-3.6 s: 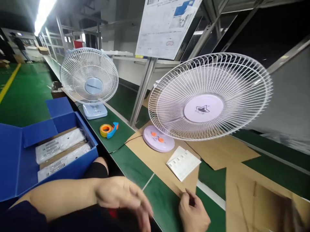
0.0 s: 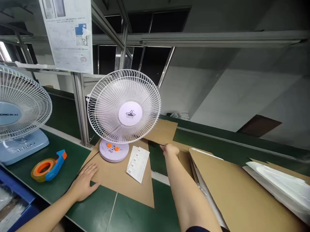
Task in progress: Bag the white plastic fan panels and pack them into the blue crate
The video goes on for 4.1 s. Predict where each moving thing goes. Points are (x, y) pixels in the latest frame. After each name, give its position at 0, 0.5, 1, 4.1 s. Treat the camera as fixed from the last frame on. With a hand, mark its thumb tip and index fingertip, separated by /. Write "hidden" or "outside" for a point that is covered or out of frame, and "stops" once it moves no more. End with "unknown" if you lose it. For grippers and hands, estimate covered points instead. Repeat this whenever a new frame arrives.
brown cardboard sheet: (160, 131) (180, 135) (241, 179) hidden
right hand: (165, 141)/(166, 143) (232, 139)/(239, 141) outside unknown

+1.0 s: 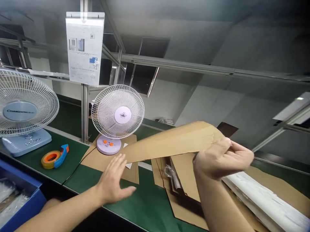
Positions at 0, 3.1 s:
brown cardboard sheet: (174, 142) outside
right hand: (223, 140)/(225, 144) outside

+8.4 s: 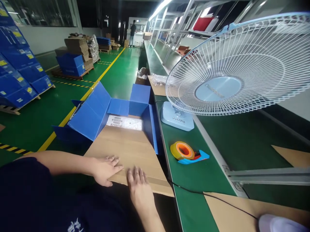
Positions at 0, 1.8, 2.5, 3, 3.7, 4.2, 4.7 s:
brown cardboard sheet: (127, 157) (155, 159) (143, 165) (133, 143) (128, 129) (132, 132) (128, 131)
left hand: (111, 188)/(123, 167) (128, 148)/(126, 133) (108, 149)/(108, 148) (111, 128)/(111, 129) (116, 121)/(113, 114) (127, 139)/(124, 135) (120, 148)/(122, 139)
right hand: (132, 181)/(129, 170) (159, 196)/(160, 185) (145, 195)/(141, 190) (157, 162)/(151, 162) (130, 145)/(128, 145) (127, 149)/(127, 148) (122, 147)/(120, 151)

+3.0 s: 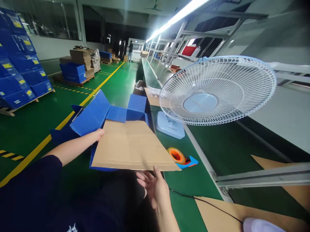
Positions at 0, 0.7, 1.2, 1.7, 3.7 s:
brown cardboard sheet: (131, 147) (126, 134) (130, 137) (125, 136) (144, 146)
left hand: (110, 133)/(109, 133) (115, 126)/(113, 120) (124, 143)/(122, 140) (117, 153)/(119, 144) (154, 157)/(149, 155)
right hand: (153, 163)/(146, 165) (127, 150)/(125, 149) (124, 153)/(124, 152) (120, 151)/(117, 155) outside/(134, 229)

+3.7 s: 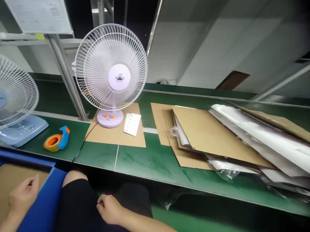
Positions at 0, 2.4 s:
white plastic fan panel: (262, 133) (254, 127)
left hand: (42, 173)/(41, 177) (117, 158)/(112, 163)
right hand: (99, 208)/(96, 207) (283, 139)/(287, 137)

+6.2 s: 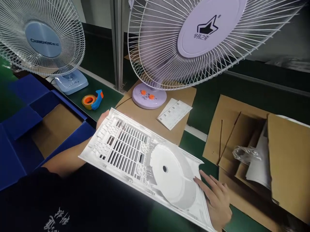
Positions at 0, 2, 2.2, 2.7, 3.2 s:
white plastic fan panel: (148, 166) (152, 151) (154, 151) (156, 152) (158, 153)
right hand: (199, 188)/(192, 178) (193, 172)/(189, 164) (194, 171)/(192, 165) (192, 169)/(192, 166) (194, 168)/(195, 166)

